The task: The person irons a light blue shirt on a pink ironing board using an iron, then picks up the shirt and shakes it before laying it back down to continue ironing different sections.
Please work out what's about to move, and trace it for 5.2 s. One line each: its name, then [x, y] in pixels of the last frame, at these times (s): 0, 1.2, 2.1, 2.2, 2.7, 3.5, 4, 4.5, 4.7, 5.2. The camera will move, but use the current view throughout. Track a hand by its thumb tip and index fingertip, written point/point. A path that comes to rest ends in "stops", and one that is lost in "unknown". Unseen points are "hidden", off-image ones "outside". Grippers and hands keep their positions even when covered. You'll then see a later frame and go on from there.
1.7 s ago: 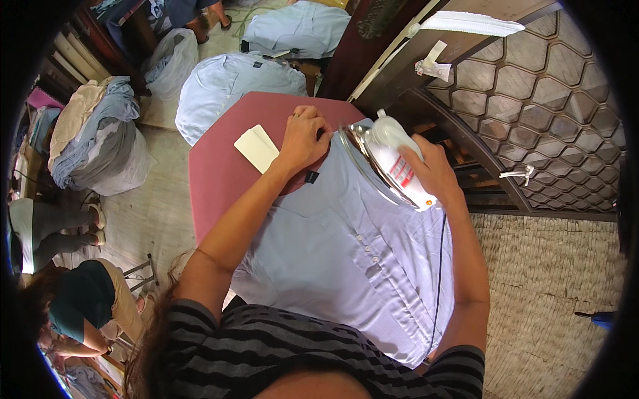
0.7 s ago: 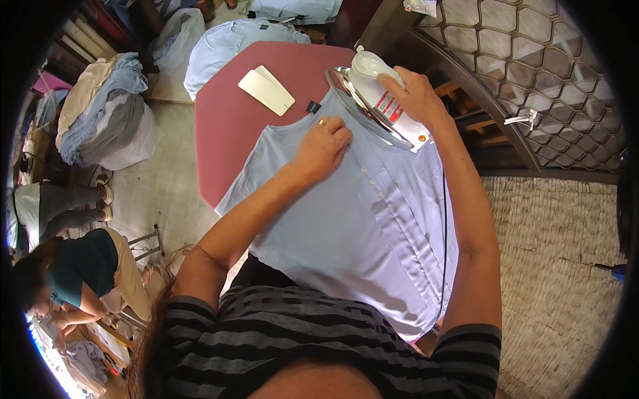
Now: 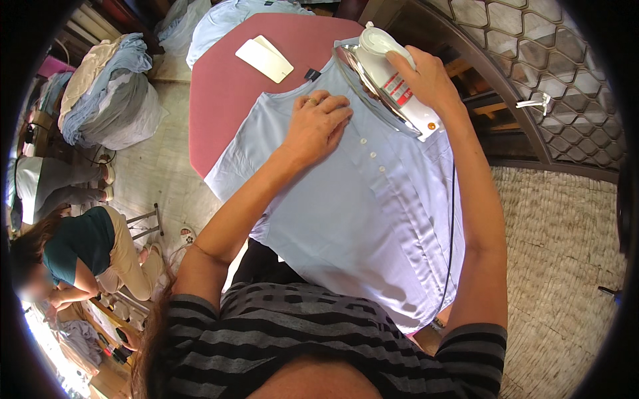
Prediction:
white clothes iron: [389, 82] [382, 97] [381, 103] [377, 103] [407, 105] [388, 106] [384, 106] [383, 106] [377, 105] [361, 104]
left hand: [343, 122]/[350, 113] [300, 114]/[279, 84] [277, 99]/[268, 98] [276, 95]/[265, 90] [327, 113]/[325, 106] [321, 108]/[321, 104] [306, 109]/[306, 107] [307, 109]/[306, 107] [299, 107]/[300, 99] [265, 93]/[253, 95]
right hand: [389, 54]/[401, 62] [381, 69]/[400, 87] [398, 92]/[410, 93] [394, 95]/[406, 94] [419, 98]/[430, 99] [404, 105]/[412, 96] [405, 105]/[413, 94] [401, 103]/[411, 95] [396, 101]/[406, 92] [377, 100]/[388, 92]

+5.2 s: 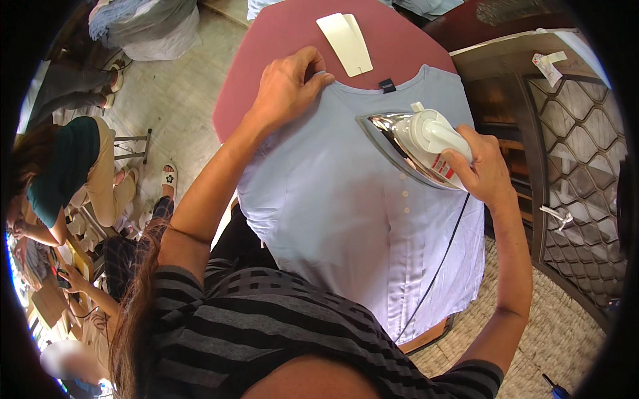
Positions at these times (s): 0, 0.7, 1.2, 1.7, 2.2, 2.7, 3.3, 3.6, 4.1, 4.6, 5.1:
white clothes iron: [423, 146] [376, 114] [345, 138] [306, 127] [298, 133] [292, 137] [322, 230] [409, 231] [419, 154] [408, 142] [391, 119]
left hand: [328, 78]/[314, 74] [287, 117]/[279, 103] [278, 120]/[267, 117] [267, 129]/[255, 133] [266, 134]/[256, 135] [258, 133]/[253, 130] [320, 92]/[316, 80] [329, 97]/[329, 80] [318, 79]/[315, 69] [323, 75]/[320, 69] [322, 76]/[320, 71]
right hand: [442, 152]/[454, 147] [386, 95]/[407, 107] [355, 111]/[376, 131] [311, 105]/[337, 126] [302, 118]/[331, 134] [294, 123]/[320, 138] [326, 239]/[343, 241] [427, 237]/[430, 246] [435, 159]/[447, 159] [425, 140]/[437, 145] [407, 103]/[423, 118]

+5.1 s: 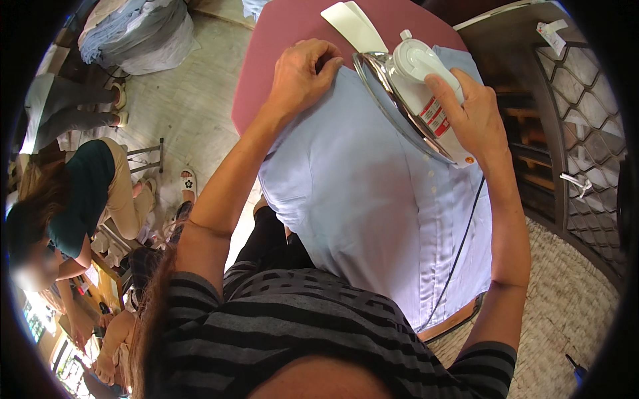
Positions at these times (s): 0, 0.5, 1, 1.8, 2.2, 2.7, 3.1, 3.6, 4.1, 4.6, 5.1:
white clothes iron: [415, 98] [405, 103] [355, 95] [496, 150] [466, 85] [465, 114] [453, 117] [434, 115] [422, 111] [388, 86] [424, 297]
left hand: [339, 62]/[336, 57] [332, 61]/[324, 59] [284, 115]/[274, 122] [417, 42]/[416, 37] [396, 146]/[410, 135] [401, 219]/[429, 194] [394, 227]/[421, 205] [403, 232]/[427, 210] [306, 99]/[296, 92] [306, 89]/[292, 92] [355, 77]/[334, 66]
right hand: [430, 81]/[444, 94] [416, 92]/[432, 99] [354, 76]/[379, 86] [518, 135]/[512, 150] [477, 62]/[482, 83] [481, 97]/[483, 113] [467, 102]/[472, 116] [445, 115]/[452, 112] [432, 108]/[445, 107] [384, 60]/[408, 76] [439, 301]/[439, 299]

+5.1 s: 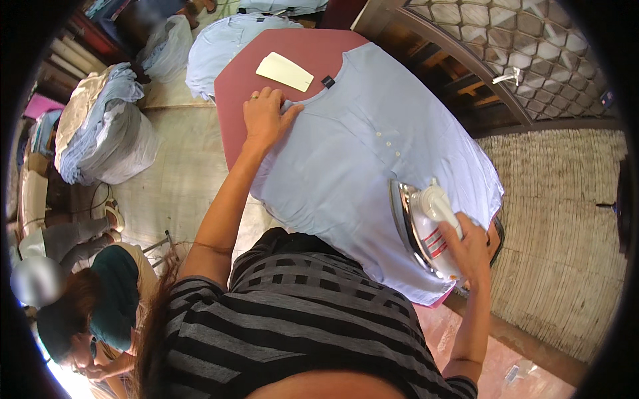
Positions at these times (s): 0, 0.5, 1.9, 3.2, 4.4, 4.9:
white clothes iron: [431, 229] [360, 177] [361, 175] [355, 134] [404, 211] [411, 190]
left hand: [299, 106]/[282, 106] [300, 102]/[289, 100] [342, 105]/[344, 100] [355, 84]/[361, 83] [374, 111]/[385, 101] [369, 146]/[380, 120]
right hand: [442, 224]/[446, 226] [364, 169]/[373, 172] [370, 176]/[366, 185] [366, 135]/[358, 138] [414, 223]/[408, 226] [423, 193]/[426, 199]

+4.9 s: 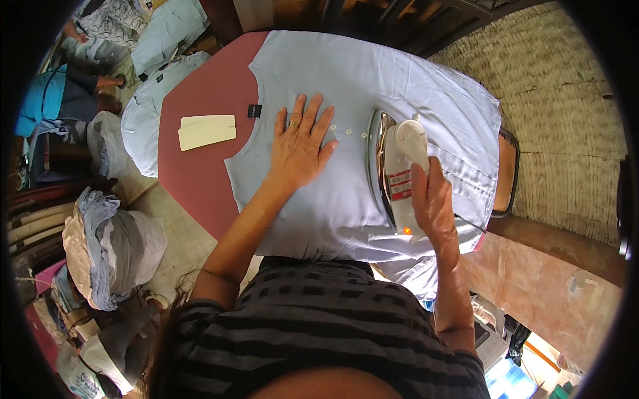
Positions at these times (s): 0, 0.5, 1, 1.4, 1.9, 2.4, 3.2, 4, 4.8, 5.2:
white clothes iron: [401, 172] [398, 184] [384, 179] [369, 174] [398, 201] [404, 170] [469, 200] [512, 205] [520, 203] [520, 203]
left hand: [335, 141]/[331, 108] [333, 140]/[331, 109] [333, 140]/[331, 109] [326, 136]/[327, 105] [326, 137]/[328, 106] [348, 157]/[346, 122] [378, 174]/[380, 140] [383, 177]/[386, 145] [358, 271]/[350, 273] [373, 256]/[370, 246]
right hand: [415, 169]/[422, 172] [411, 181]/[419, 183] [394, 171]/[409, 173] [374, 160]/[391, 160] [417, 196]/[419, 197] [418, 176]/[414, 163] [480, 196]/[478, 197] [526, 196]/[518, 201] [518, 135]/[527, 124] [416, 51]/[416, 55]

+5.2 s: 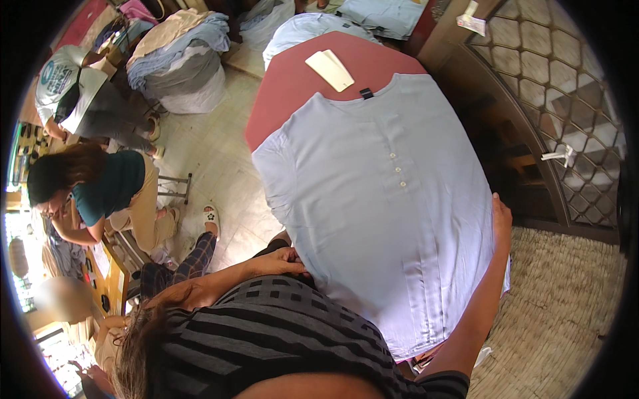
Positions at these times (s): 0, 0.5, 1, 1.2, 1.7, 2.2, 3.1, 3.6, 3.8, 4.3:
light blue buttoned shirt: [391, 207] [392, 210] [462, 287] [417, 386] outside outside outside [352, 395] [331, 354] [312, 316]
left hand: [306, 270]/[313, 264] [306, 265]/[304, 271] [266, 1]/outside [376, 12]/[427, 20] [427, 369]/[456, 364] outside [298, 387]/[317, 391] [372, 358]/[380, 363] [315, 307]/[322, 311] [296, 263]/[298, 264]
right hand: [493, 196]/[490, 201] [506, 186]/[506, 184] outside unknown

